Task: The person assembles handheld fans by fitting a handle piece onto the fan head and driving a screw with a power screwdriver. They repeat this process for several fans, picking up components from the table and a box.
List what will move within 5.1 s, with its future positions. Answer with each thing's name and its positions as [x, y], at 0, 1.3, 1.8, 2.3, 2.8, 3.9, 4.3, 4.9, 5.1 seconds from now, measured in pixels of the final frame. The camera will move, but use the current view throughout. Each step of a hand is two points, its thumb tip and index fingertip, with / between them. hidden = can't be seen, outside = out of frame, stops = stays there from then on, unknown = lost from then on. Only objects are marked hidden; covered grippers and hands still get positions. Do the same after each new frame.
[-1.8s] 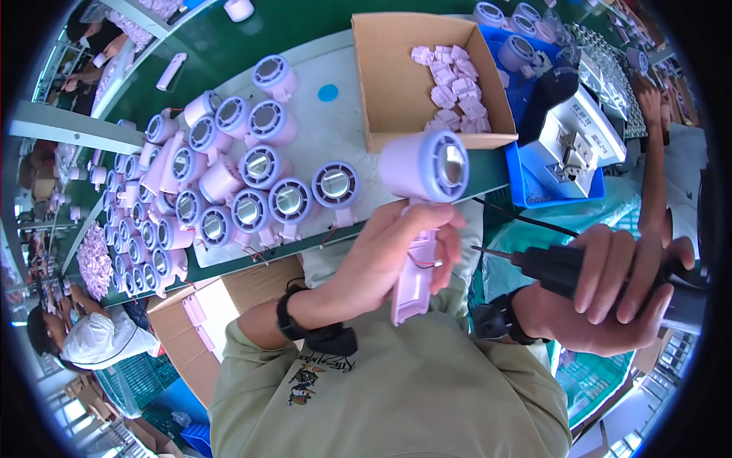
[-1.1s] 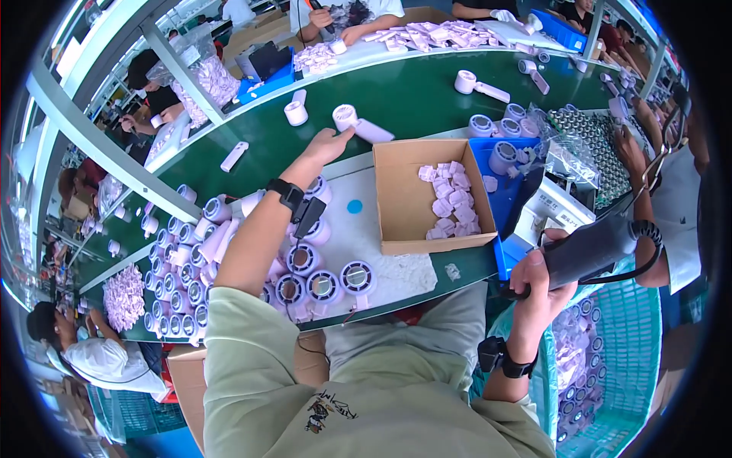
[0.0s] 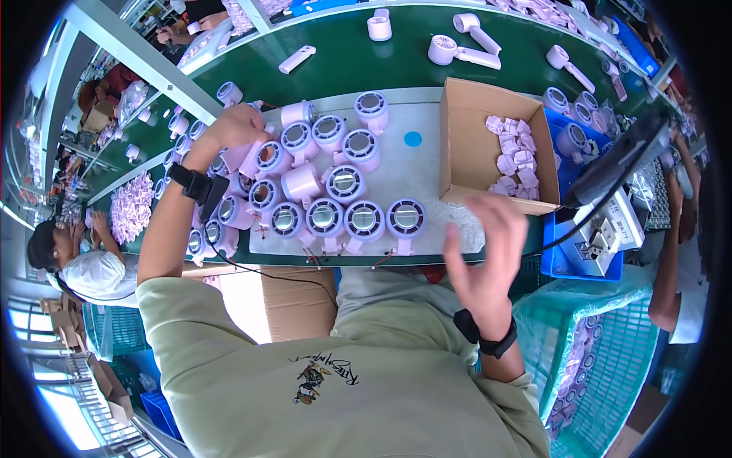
lilac fan head: [405, 218] [434, 206] [459, 222] [444, 227] [437, 225] [439, 199] [443, 205] [419, 234] [396, 212]
lilac handle shell: [238, 155] [291, 284] [422, 353] [414, 288] [407, 283] [435, 273] [439, 278] [451, 284] [437, 264]
small lilac hinge cover: hidden hidden hidden hidden hidden [447, 235] [439, 244] [433, 240] [431, 238]
left hand: [270, 139]/[253, 137] [298, 250]/[316, 235] [446, 358]/[444, 362] [443, 273]/[449, 281] [404, 255]/[452, 260] [437, 257]/[461, 234] [441, 267]/[461, 240] [440, 258]/[467, 231] [417, 237]/[439, 216]
right hand: [456, 230]/[477, 198] [430, 235]/[448, 183] [454, 250]/[483, 199] [444, 257]/[465, 202] [500, 186]/[503, 170] [457, 240]/[456, 217] [453, 264]/[453, 244] [436, 287]/[430, 271] [434, 263]/[439, 239]

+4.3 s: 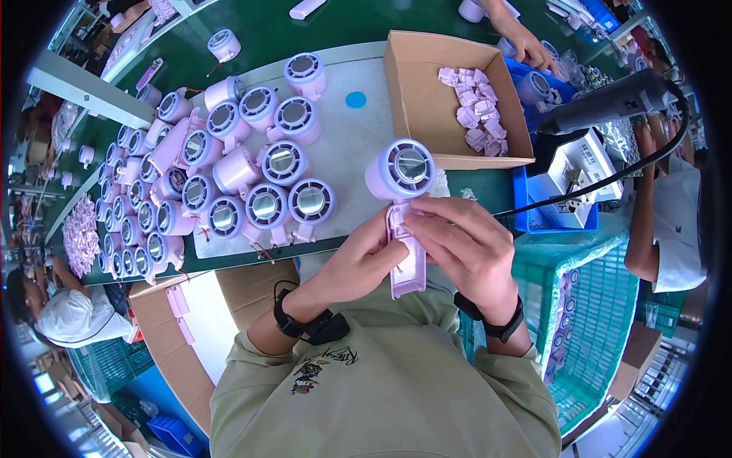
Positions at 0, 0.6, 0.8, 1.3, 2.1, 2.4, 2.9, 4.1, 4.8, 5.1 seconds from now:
black power screwdriver: [604, 105] [604, 105] [604, 105] [639, 190] [637, 274] [610, 290] [605, 280] [649, 241] [623, 100] [623, 100]
lilac fan head: [400, 171] [384, 209] [354, 187] [404, 187] [464, 189] [476, 184] [474, 191] [274, 2] outside outside
lilac fan head: [224, 46] [224, 46] [224, 46] [224, 46] [224, 46] [224, 46] [224, 46] [224, 46] [427, 32] [462, 171]
lilac handle shell: [407, 254] [429, 261] [408, 242] [395, 278] [441, 267] [454, 266] [453, 277] [272, 43] outside outside
small lilac hinge cover: [403, 218] [395, 215] [392, 214] [399, 238] [451, 231] [464, 226] [466, 233] hidden hidden hidden
left hand: [407, 242]/[426, 208] [407, 237]/[433, 200] [376, 216]/[398, 186] [383, 220]/[417, 227] [447, 215]/[466, 231] [459, 210]/[480, 226] [457, 216]/[478, 232] [296, 11]/[271, 10] [405, 66]/[436, 14] [421, 188]/[456, 138]
right hand: [421, 238]/[419, 217] [407, 266]/[397, 249] [400, 241]/[402, 213] [615, 145]/[630, 143] [646, 241]/[656, 226] [628, 276]/[649, 261] [603, 269]/[627, 250] [604, 223]/[608, 206] [534, 201]/[590, 170] [438, 189]/[472, 116]

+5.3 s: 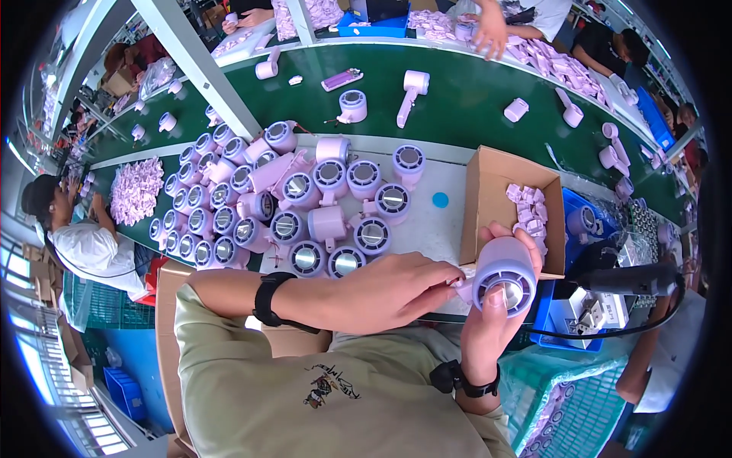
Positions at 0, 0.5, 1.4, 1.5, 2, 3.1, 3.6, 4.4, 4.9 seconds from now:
lilac fan head: [504, 278] [527, 269] [543, 286] [553, 292] [510, 294] [447, 254] [448, 255] [456, 301] [420, 267]
lilac handle shell: [272, 172] [334, 222] [460, 320] [471, 326] [461, 332] [443, 319] [439, 325] [448, 355] [444, 341]
small lilac hinge cover: hidden hidden hidden hidden hidden [527, 249] [447, 287] [434, 297] [424, 304]
left hand: [446, 299]/[467, 279] [293, 163]/[287, 139] [427, 350]/[430, 316] [451, 346]/[456, 313] [474, 333]/[479, 334] [441, 309]/[468, 282] [443, 306]/[458, 284] [448, 332]/[468, 313] [412, 288]/[435, 302]
right hand: [498, 291]/[523, 230] [533, 275]/[549, 231] [524, 291]/[544, 248] [534, 297]/[552, 255] [493, 292]/[505, 264] [515, 255]/[524, 244] [451, 314]/[452, 303] [448, 342]/[442, 335] [627, 253]/[657, 275]

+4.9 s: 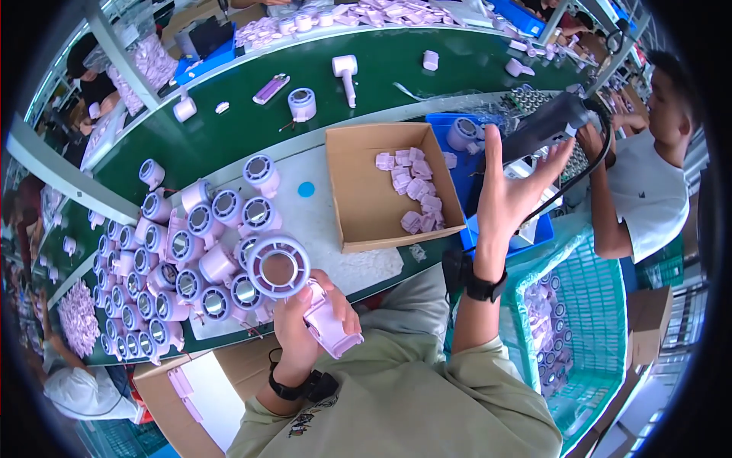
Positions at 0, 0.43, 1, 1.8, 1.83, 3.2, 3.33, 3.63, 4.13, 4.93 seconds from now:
black power screwdriver: [540, 129] [606, 235] [583, 287] [520, 315] [519, 316] [531, 138] stops
lilac fan head: [277, 264] [343, 261] [397, 248] [398, 250] [397, 250] [253, 99] stops
lilac fan head: [302, 104] [302, 104] [302, 104] [302, 104] [302, 104] [302, 104] [302, 104] [384, 88] [383, 87] [335, 65]
lilac handle shell: [328, 322] [348, 330] [394, 324] [406, 328] [406, 328] [280, 115] stops
lilac handle with batteries: [271, 88] [271, 88] [271, 88] [271, 88] [271, 88] [271, 88] [271, 88] [271, 88] [351, 53] [184, 314]
small lilac hinge cover: [313, 294] [350, 300] hidden hidden hidden hidden hidden hidden hidden hidden
left hand: [291, 286]/[324, 287] [340, 291]/[363, 298] [403, 276]/[417, 292] [408, 277]/[426, 292] [408, 277]/[426, 292] [223, 125]/[219, 134] [235, 105]/[233, 115] [320, 42]/[318, 54] [357, 74]/[344, 65] [134, 274]/[198, 288]
right hand: [511, 133]/[561, 135] [577, 204]/[593, 189] [578, 262]/[593, 238] [515, 319]/[543, 279] [515, 321]/[544, 281] [235, 129]/[240, 102] [274, 67]/[284, 57] [374, 88]/[385, 81] [374, 93]/[388, 86] [324, 70]/[329, 60]

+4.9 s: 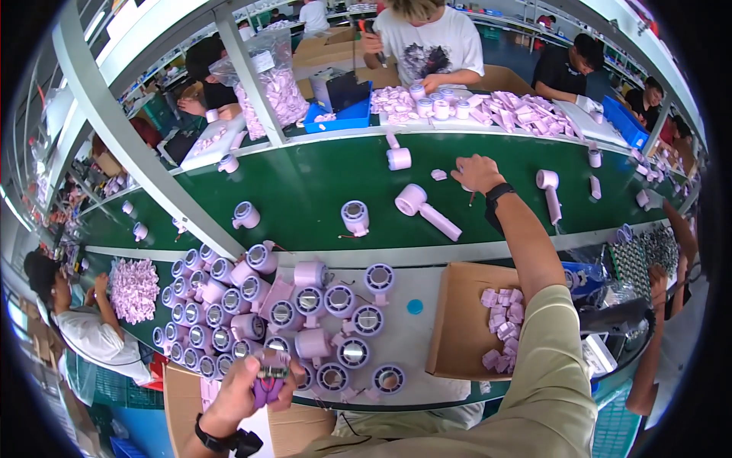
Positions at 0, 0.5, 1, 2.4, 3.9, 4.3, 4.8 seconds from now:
lilac fan head: [470, 180] [452, 181] [382, 333] [434, 372] [422, 383] [428, 382] [431, 388]
lilac handle with batteries: [270, 377] [316, 390] [390, 396] [415, 426] [408, 443] stops
small lilac hinge cover: [438, 174] hidden hidden [430, 420] [414, 430] [413, 432] [406, 434]
left hand: [247, 352]/[298, 371] [334, 420]/[340, 383] [418, 419]/[429, 375] [426, 421]/[447, 408] [406, 431]/[444, 416] [414, 437]/[443, 424] [405, 437]/[428, 433]
right hand: [456, 175]/[462, 164] [455, 184]/[455, 173] [419, 250]/[427, 239] [446, 420]/[457, 407] [432, 429]/[437, 422] [432, 436]/[437, 429] [426, 438]/[427, 430]

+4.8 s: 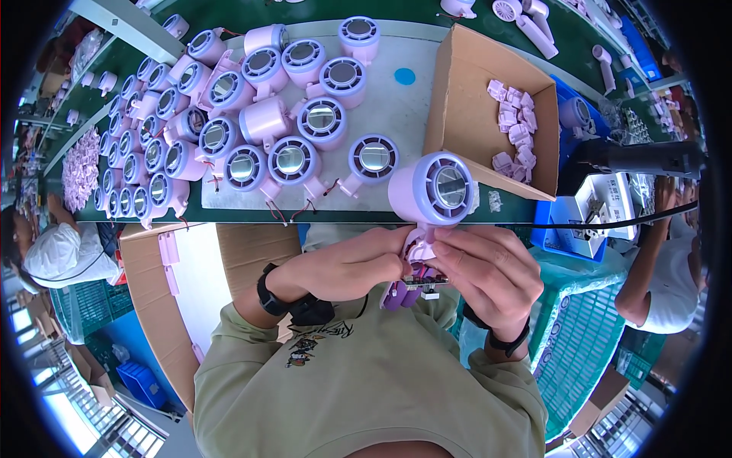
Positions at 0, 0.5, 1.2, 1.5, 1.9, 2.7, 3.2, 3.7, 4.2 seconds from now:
black power screwdriver: [638, 159] [638, 159] [659, 161] [658, 288] [664, 270] [605, 334] [608, 324] [601, 331] [631, 331]
lilac fan head: [433, 190] [436, 199] [439, 194] [476, 194] [512, 209] [503, 187] [500, 183] [499, 183] [493, 152]
lilac handle with batteries: [409, 278] [415, 284] [430, 285] [440, 269] [461, 268] [468, 267] [473, 261] [477, 266] [436, 240]
small lilac hinge cover: [420, 246] [408, 249] [435, 246] [444, 245] [459, 243] [488, 233] [488, 234] [491, 235] [448, 208]
left hand: [404, 265]/[435, 261] [425, 260]/[437, 256] [429, 249]/[476, 229] [433, 240]/[466, 237] [462, 274]/[489, 241] [498, 292]/[515, 227] [499, 296]/[518, 221] [507, 298]/[521, 230] [468, 277]/[478, 206]
right hand: [437, 266]/[445, 247] [433, 264]/[452, 247] [629, 129]/[646, 137] [664, 246]/[673, 240] [663, 234]/[673, 237] [632, 371]/[658, 354] [636, 357]/[662, 331] [627, 369]/[652, 340] [653, 357]/[671, 328]

